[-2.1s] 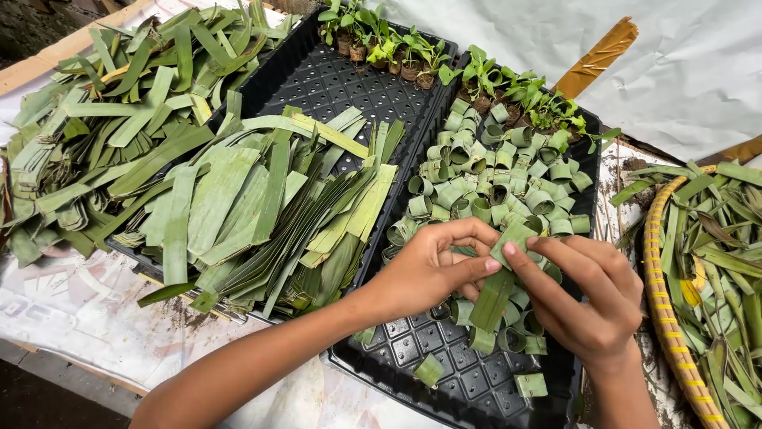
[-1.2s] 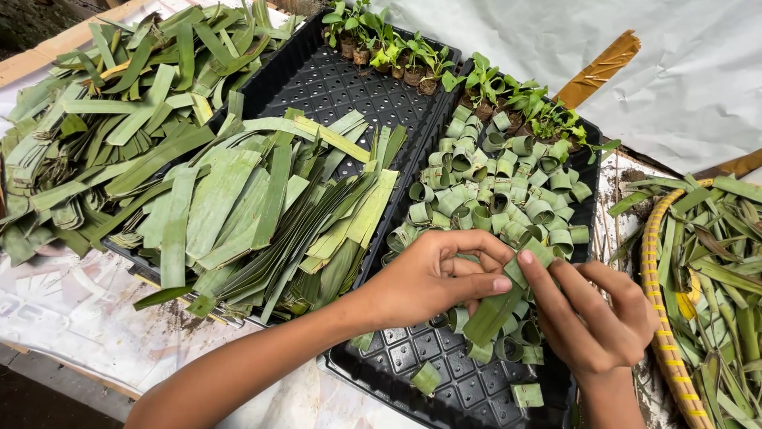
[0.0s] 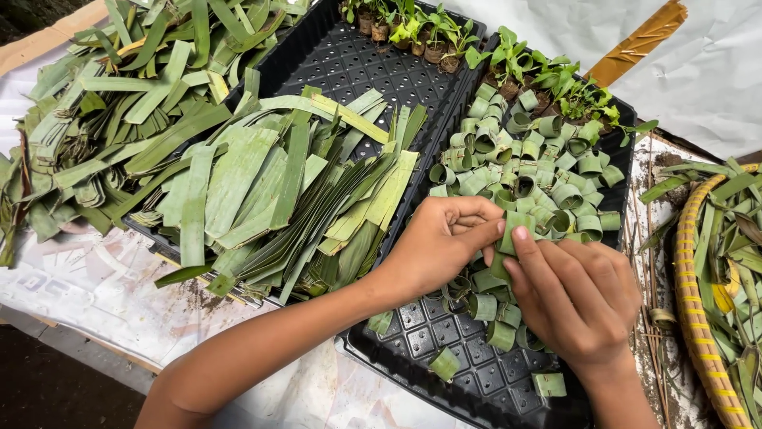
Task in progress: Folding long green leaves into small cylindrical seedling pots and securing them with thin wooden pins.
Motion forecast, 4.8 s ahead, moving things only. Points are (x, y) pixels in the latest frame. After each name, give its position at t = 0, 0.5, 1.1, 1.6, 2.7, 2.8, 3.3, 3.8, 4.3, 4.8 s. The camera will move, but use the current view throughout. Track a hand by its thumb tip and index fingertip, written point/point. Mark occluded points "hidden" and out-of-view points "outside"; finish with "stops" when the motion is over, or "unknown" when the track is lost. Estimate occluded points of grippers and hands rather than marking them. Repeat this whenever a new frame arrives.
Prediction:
green leaf strip: (517, 234) (523, 244) (539, 240) (537, 242) (499, 217) (503, 217) (508, 218) (509, 221) (512, 219) (507, 229)
short thin wooden pin: hidden hidden hidden hidden (544, 233) (534, 230) (519, 234) (520, 239) (521, 241) hidden
left hand: (508, 226)/(514, 238) (508, 238)/(504, 255) (514, 229)/(519, 228) (531, 250)/(533, 234) (495, 221)/(495, 221) (499, 221)/(498, 222) (504, 228)/(502, 222) (506, 240)/(505, 236) (510, 237)/(505, 223) (506, 253)/(505, 250)
right hand: (508, 256)/(516, 236) (515, 262)/(558, 261) (545, 241)/(548, 256) (547, 236)/(541, 249) (571, 239)/(582, 226) (557, 237)/(573, 230) (525, 246)/(517, 247) (525, 256)/(519, 247) (527, 257)/(520, 244) (523, 264)/(522, 254)

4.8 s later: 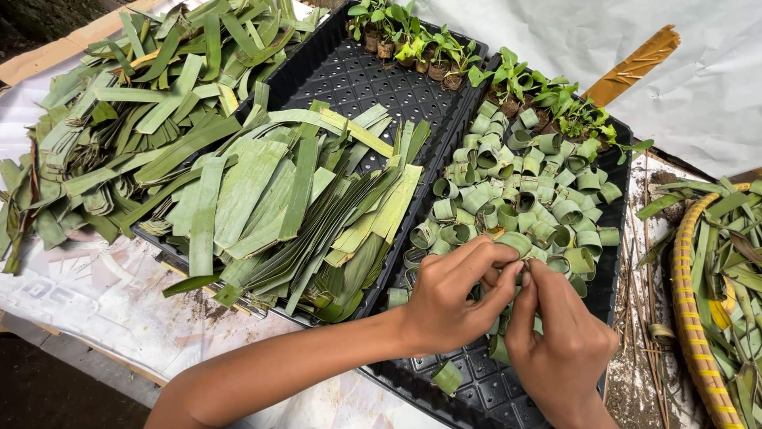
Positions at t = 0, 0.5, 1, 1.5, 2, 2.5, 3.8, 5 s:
short thin wooden pin: hidden hidden hidden hidden hidden hidden (539, 266) (521, 192)
left hand: (515, 268)/(514, 265) (517, 268)/(515, 268) (512, 270)/(513, 267) (507, 239)/(512, 242) (504, 237)/(511, 244) (502, 238)/(513, 239) (522, 265)/(530, 262) (415, 236)/(427, 233)
right hand: (529, 279)/(528, 269) (528, 273)/(514, 287) (523, 272)/(512, 287) (539, 263)/(528, 275) (529, 262)/(518, 280) (527, 257)/(523, 274) (529, 280)/(524, 243) (490, 212)/(491, 220)

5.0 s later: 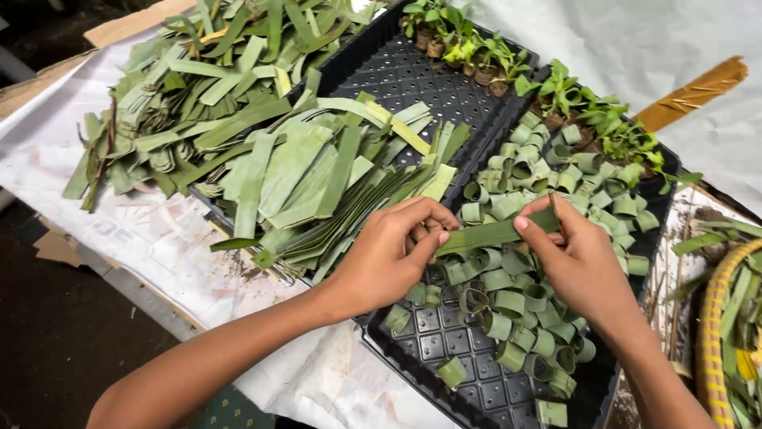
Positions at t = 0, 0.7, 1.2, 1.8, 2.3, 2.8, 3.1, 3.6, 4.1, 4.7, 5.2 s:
short thin wooden pin: (552, 205) (476, 101) hidden hidden hidden hidden hidden hidden hidden hidden hidden
dark green leaf strip: (494, 234) (257, 9) hidden hidden hidden (231, 25) stops
long thin wooden stick: hidden hidden hidden hidden (689, 358) (602, 293) (563, 324) (621, 370) (619, 369) (602, 346) (542, 310)
left hand: (445, 231)/(456, 230) outside (359, 62)/(358, 57) (449, 212)/(445, 210) (473, 246)/(472, 243) (535, 218)/(559, 226) (475, 256)/(495, 264) (448, 260)/(464, 265) (428, 239)/(447, 245) (348, 220)/(343, 191) (324, 233)/(326, 217)
right hand: (519, 220)/(519, 228) (491, 111)/(473, 129) (651, 383)/(649, 384) (619, 369)/(630, 385) (669, 398)/(676, 406) outside (632, 386)/(631, 380) (564, 347)/(577, 359) (577, 370)/(585, 342) (444, 255)/(441, 231) (363, 225)/(358, 220)

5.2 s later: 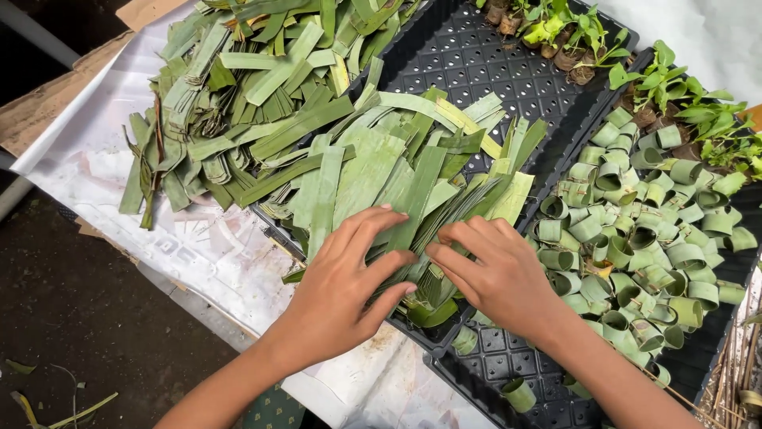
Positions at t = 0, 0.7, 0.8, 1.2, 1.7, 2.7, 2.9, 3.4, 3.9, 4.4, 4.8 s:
long thin wooden stick: (661, 387) (681, 397) (676, 394) outside outside hidden hidden outside outside outside outside
green leaf strip: hidden (450, 217) (442, 219) (589, 269) (674, 328) hidden hidden hidden hidden hidden hidden
green leaf strip: hidden hidden hidden hidden hidden hidden hidden (544, 237) (703, 324) (721, 335) (706, 313)
left hand: (413, 284)/(412, 263) (396, 249)/(395, 254) (377, 237)/(378, 241) (497, 287)/(491, 293) (625, 340)/(641, 347) (450, 233)/(452, 230) (480, 261)/(482, 248) (493, 233)/(498, 228) (591, 308)/(605, 320) (708, 360)/(687, 314) (694, 331)/(681, 343)
right hand: (439, 255)/(435, 252) (466, 251)/(473, 260) (450, 274)/(458, 263) (651, 271)/(645, 268) (716, 330)/(711, 329) (478, 229)/(478, 235) (496, 247)/(484, 253) (542, 265)/(522, 250) outside/(759, 290) outside outside

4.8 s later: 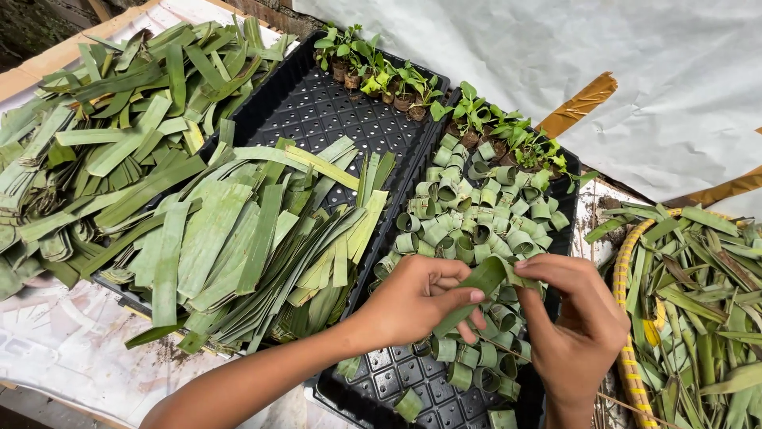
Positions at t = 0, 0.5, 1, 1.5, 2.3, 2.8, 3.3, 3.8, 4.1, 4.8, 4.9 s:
long thin wooden stick: (607, 398) (610, 402) (599, 398) (596, 400) (591, 399) (595, 400) (598, 401) (594, 383) (582, 346) (595, 378) (596, 380)
green leaf strip: (483, 280) (469, 302) (462, 284) (463, 274) (460, 272) (492, 261) (464, 254) (458, 251) (457, 250) (466, 262) (468, 264)
left hand: (484, 297)/(478, 310) (483, 289)/(495, 291) (460, 279)/(479, 274) (458, 266)/(480, 258) (442, 270)/(475, 257) (476, 297)/(478, 271) (458, 264)/(458, 259) (455, 258)/(455, 258) (455, 257)/(457, 255) (460, 283)/(460, 276) (461, 284)/(460, 279)
right hand: (523, 274)/(521, 273) (512, 283)/(489, 269) (478, 283)/(481, 261) (468, 287)/(467, 266) (466, 295)/(479, 277) (497, 279)/(504, 280) (473, 285)/(486, 292) (459, 299)/(462, 298) (482, 279)/(475, 276) (477, 288)/(471, 277) (473, 286)/(470, 281)

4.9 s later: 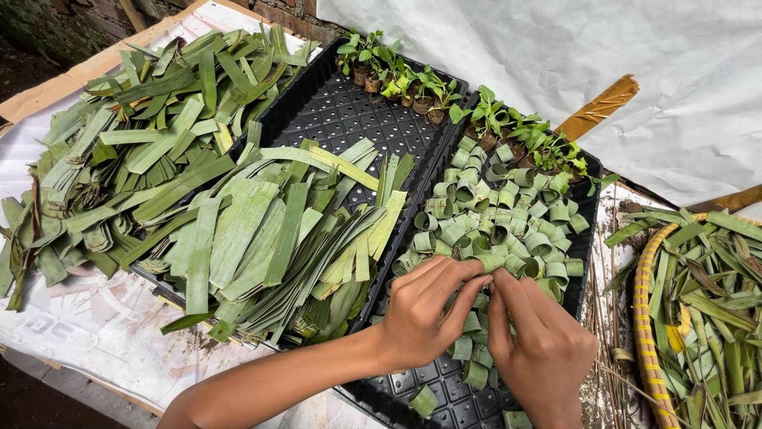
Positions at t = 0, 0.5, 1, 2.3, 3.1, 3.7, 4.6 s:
long thin wooden stick: (619, 375) (617, 365) (622, 362) (620, 346) (623, 374) (621, 364) (522, 319)
green leaf strip: (489, 260) (491, 257) (485, 263) (494, 266) (484, 259) (475, 275) hidden
left hand: (483, 278)/(482, 273) (483, 271)/(485, 258) (477, 256)/(482, 266) (493, 280)/(492, 279) (484, 267)/(484, 273) (464, 288)/(476, 258) (306, 290)/(297, 273)
right hand: (494, 282)/(491, 277) (503, 283)/(496, 277) (507, 287)/(510, 282) (510, 287)/(505, 280) (514, 282)/(507, 287) (495, 296)/(492, 290) (355, 306)/(353, 256)

